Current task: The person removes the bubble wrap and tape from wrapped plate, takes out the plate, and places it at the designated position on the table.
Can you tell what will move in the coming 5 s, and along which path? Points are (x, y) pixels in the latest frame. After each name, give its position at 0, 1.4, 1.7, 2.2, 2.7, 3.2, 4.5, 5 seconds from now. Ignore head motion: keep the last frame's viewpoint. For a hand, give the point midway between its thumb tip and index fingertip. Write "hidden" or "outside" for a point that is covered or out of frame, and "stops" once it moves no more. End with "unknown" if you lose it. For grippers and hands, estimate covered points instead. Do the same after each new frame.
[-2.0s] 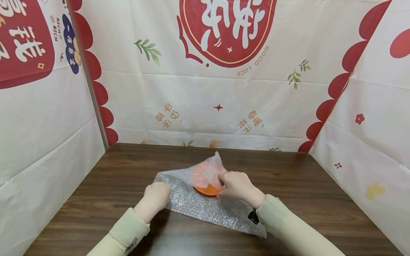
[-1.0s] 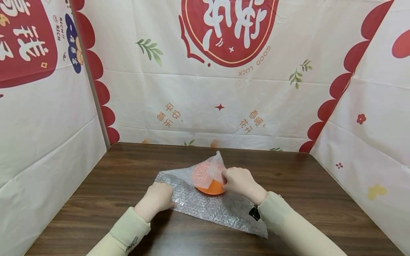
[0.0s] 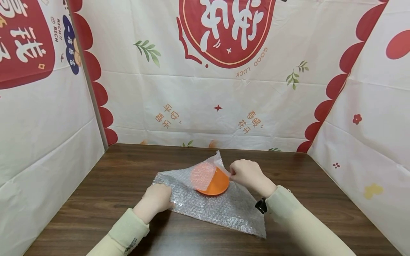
right hand: (238, 178) (254, 169) (258, 167) (263, 167) (266, 169) (266, 172) (265, 177) (265, 177)

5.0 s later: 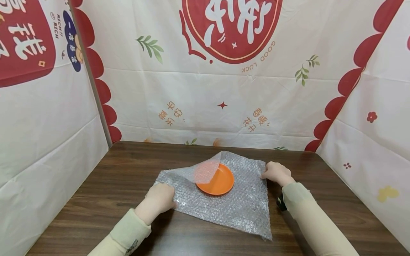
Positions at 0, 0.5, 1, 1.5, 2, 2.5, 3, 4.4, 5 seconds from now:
left hand: (180, 204) (180, 204) (180, 204) (180, 204) (177, 203) (177, 191) (192, 177) (190, 174) (185, 174)
right hand: (271, 177) (265, 173) (263, 176) (257, 184) (256, 186) stops

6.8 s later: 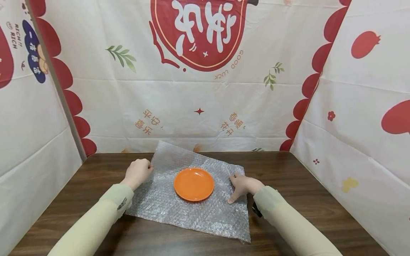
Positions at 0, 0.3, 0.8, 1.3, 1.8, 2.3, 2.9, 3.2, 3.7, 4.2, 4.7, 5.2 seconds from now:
left hand: (157, 171) (155, 169) (155, 171) (156, 170) (156, 171) (156, 168) (173, 181) (177, 191) (175, 193) unknown

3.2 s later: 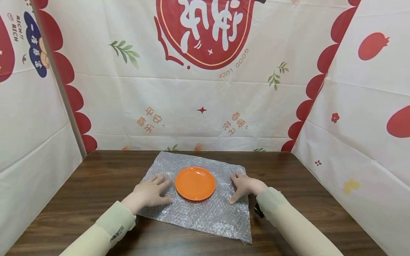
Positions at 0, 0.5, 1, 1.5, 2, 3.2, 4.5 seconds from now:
right hand: (237, 188) (237, 188) (236, 185) (226, 174) (219, 177) stops

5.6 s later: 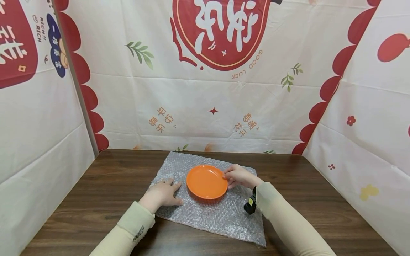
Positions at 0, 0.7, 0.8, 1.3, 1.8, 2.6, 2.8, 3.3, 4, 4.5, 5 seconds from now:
orange plate: (207, 182) (209, 180) (209, 179) (210, 178) (211, 177) (214, 175) (214, 174) (215, 173) (218, 170) (220, 169) (222, 168)
right hand: (228, 177) (230, 175) (230, 175) (232, 174) (233, 174) (236, 172) (236, 172) (238, 171) (240, 168) (242, 169) (245, 168)

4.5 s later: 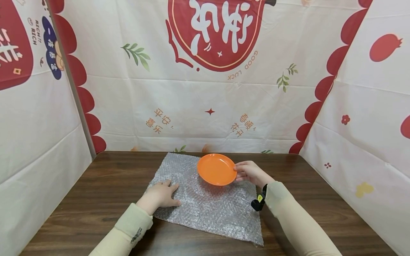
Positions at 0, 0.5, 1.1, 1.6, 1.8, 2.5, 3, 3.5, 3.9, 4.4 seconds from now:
orange plate: (217, 169) (219, 168) (223, 166) (225, 165) (226, 165) (228, 164) (230, 163) (233, 162) (236, 161) (240, 159)
right hand: (239, 168) (242, 168) (245, 166) (248, 166) (249, 166) (251, 166) (252, 165) (255, 164) (257, 165) (261, 163)

